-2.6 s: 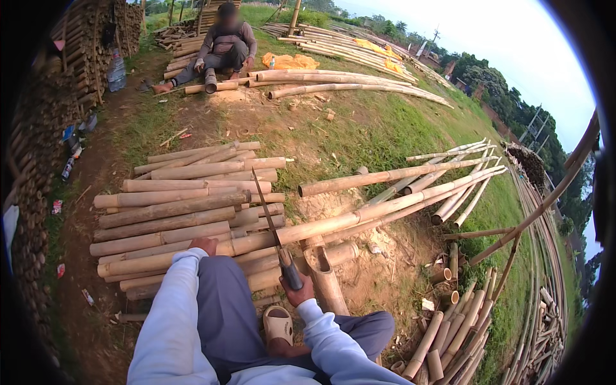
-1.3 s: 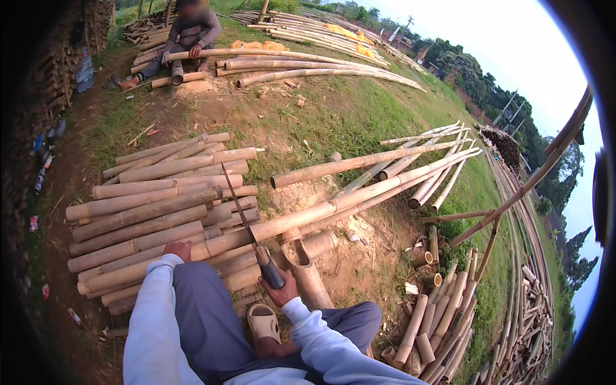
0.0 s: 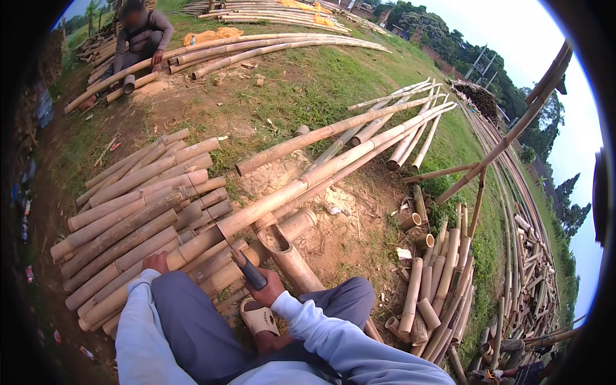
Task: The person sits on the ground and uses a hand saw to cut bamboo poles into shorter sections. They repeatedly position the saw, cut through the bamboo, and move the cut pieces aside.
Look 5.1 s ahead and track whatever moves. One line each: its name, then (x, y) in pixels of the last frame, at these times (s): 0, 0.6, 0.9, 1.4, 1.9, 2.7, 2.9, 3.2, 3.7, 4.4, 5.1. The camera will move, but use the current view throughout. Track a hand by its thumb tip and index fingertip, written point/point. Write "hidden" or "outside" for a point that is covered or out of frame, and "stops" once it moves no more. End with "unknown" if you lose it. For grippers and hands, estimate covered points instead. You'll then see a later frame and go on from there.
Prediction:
hand saw: (229, 244) (226, 242) (284, 318) (249, 274) (235, 252) (263, 285) (218, 224) (262, 276) (262, 284) (229, 248) (363, 229)
long bamboo pole: (284, 195) (290, 191) (281, 194) (275, 198) (275, 197) (265, 203) (276, 199) (276, 198) (269, 200) (299, 186) (299, 186)
left hand: (175, 271)/(164, 258) (169, 267)/(163, 254) (171, 274)/(162, 259) (170, 274)/(164, 256) (172, 269)/(164, 250) (176, 277)/(168, 259) (178, 265)/(172, 255) (183, 268)/(175, 259) (176, 275)/(169, 257) (182, 279)/(176, 265) (163, 264)/(156, 254)
right hand: (245, 283)/(247, 275) (235, 273)/(237, 265) (292, 344)/(290, 331) (279, 322)/(277, 309) (259, 295)/(259, 285) (292, 330)/(291, 319) (239, 262)/(243, 260) (296, 327)/(297, 324) (296, 334)/(293, 322) (253, 286)/(256, 284) (365, 285)/(369, 286)

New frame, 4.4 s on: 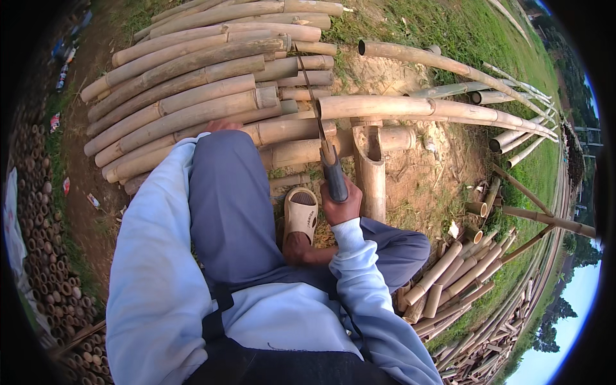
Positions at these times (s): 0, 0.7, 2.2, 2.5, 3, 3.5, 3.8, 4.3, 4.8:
hand saw: (321, 130) (468, 201) (415, 233) (419, 224) (427, 218) (431, 217) hidden hidden hidden
long bamboo pole: (424, 108) (424, 108) (449, 104) (410, 85) (360, 104) (319, 84) stops
thin bamboo measuring strip: (281, 182) (281, 182) (281, 182) (281, 182) (281, 182) (281, 182) (184, 200) (181, 193) (198, 112)
left hand: (237, 139)/(236, 121) (222, 115)/(219, 103) (349, 111)/(342, 88) (239, 107)/(237, 84) (157, 160)/(158, 139) (199, 185)/(199, 167) (219, 197)/(218, 187) (211, 179)/(213, 168) (222, 125)/(222, 105)
right hand: (327, 187)/(331, 185) (434, 255)/(435, 258) (376, 267)/(389, 259) (364, 263)/(372, 255) (364, 270)/(375, 261) (383, 281)/(396, 269) (432, 257)/(445, 249) (364, 171)/(363, 144) (344, 120)/(330, 93)

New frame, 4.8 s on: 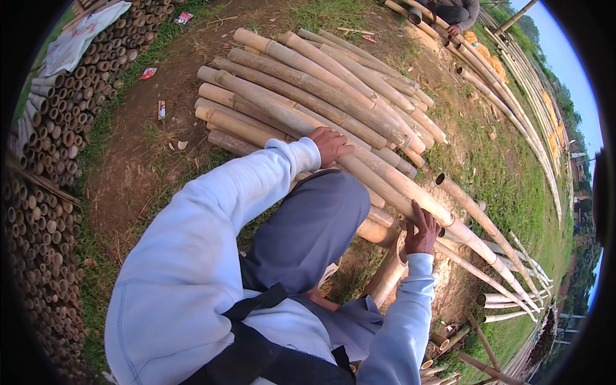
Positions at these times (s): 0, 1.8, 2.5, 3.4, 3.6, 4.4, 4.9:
hand saw: hidden hidden (402, 328) (394, 332) (397, 329) (427, 277) (405, 221)
long bamboo pole: (409, 190) (444, 219) (440, 213) (417, 217) (416, 212) (422, 217) (420, 217)
thin bamboo measuring strip: (322, 140) (330, 148) (339, 145) (332, 145) (329, 142) (307, 136) (305, 140)
left hand: (332, 164)/(345, 152) (390, 194)/(404, 177) (388, 188)/(392, 178) (351, 185)/(363, 166) (350, 182)/(361, 164) (354, 186)/(361, 170) (357, 186)/(361, 173)
right hand: (408, 224)/(414, 201) (407, 203)/(411, 188) (373, 353)/(377, 350) (331, 344)/(337, 341) (326, 338)/(337, 336) (393, 325)/(398, 322) (377, 265)/(380, 266)

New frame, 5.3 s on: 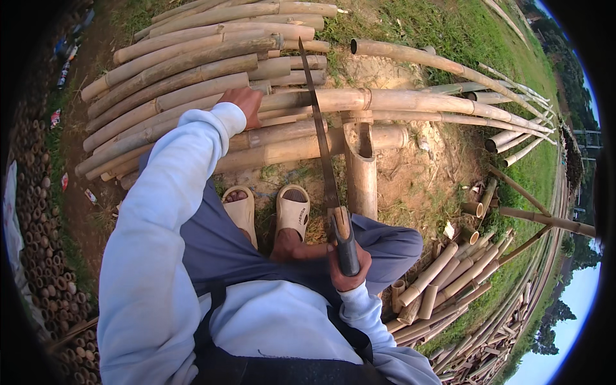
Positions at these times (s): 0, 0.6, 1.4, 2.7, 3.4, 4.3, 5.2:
hand saw: (327, 168) (323, 143) (324, 144) (330, 161) (323, 144) (330, 159) (331, 178)
thin bamboo measuring strip: (173, 124) (175, 123) (178, 117) (174, 121) (168, 139) (244, 179) (244, 179)
left hand: (256, 121)/(251, 106) (257, 123)/(254, 102) (254, 123)/(255, 98) (257, 123)/(252, 102) (275, 106)/(264, 91) (271, 93)/(255, 108) (263, 98)/(254, 108)
right hand: (328, 239)/(333, 230) (325, 212)/(328, 206) (325, 221)/(329, 213) (335, 235)/(338, 225) (328, 217)/(331, 209) (338, 228)/(340, 221) (335, 250)/(339, 237)

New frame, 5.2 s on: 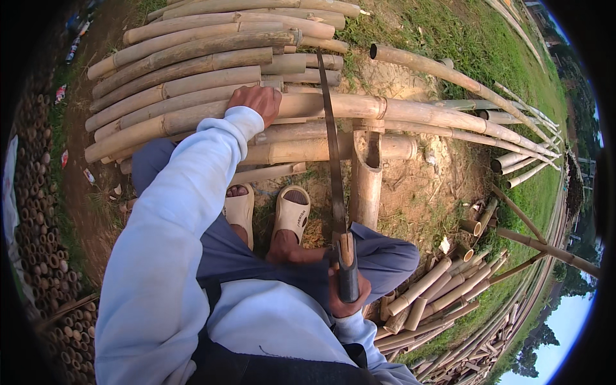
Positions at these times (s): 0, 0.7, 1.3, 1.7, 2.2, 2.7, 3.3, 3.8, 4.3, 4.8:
hand saw: (337, 188) (338, 129) (336, 115) (340, 127) (334, 125) (335, 100) (339, 100) (341, 108) (332, 113) (335, 111)
long bamboo pole: (361, 106) (367, 106) (365, 106) (369, 108) (364, 106) (365, 104) (372, 107) (372, 109) (348, 89) (363, 102)
left hand: (276, 95)/(265, 103) (279, 92)/(271, 100) (280, 91)/(270, 101) (284, 84)/(270, 95) (279, 89)/(270, 98) (281, 87)/(270, 96) (284, 86)/(276, 96) (284, 83)/(271, 90) (271, 73)/(256, 74) (281, 83)/(266, 90)
right hand: (333, 260)/(338, 248) (333, 211)/(338, 205) (331, 189)/(336, 189) (335, 202)/(339, 199) (332, 196)/(335, 192) (329, 167)/(331, 168) (335, 174)/(339, 172) (335, 171)/(337, 171) (320, 165)/(327, 166) (330, 183)/(333, 180)

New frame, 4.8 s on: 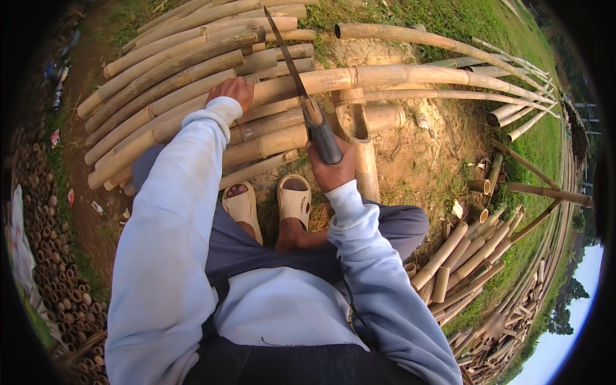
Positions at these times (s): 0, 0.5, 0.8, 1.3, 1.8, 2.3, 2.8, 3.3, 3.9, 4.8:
hand saw: (301, 91) (304, 100) (327, 175) (323, 172) (325, 172) (329, 175) (329, 178) (320, 157) (312, 134) (315, 152)
right hand: (314, 160)/(317, 157) (319, 170)/(324, 166) (340, 248)/(343, 232) (337, 246)/(341, 234) (339, 245)/(344, 231) (342, 249)/(346, 236) (342, 251)/(346, 240) (329, 226)/(333, 219) (324, 200)/(329, 192) (325, 220)/(328, 211)

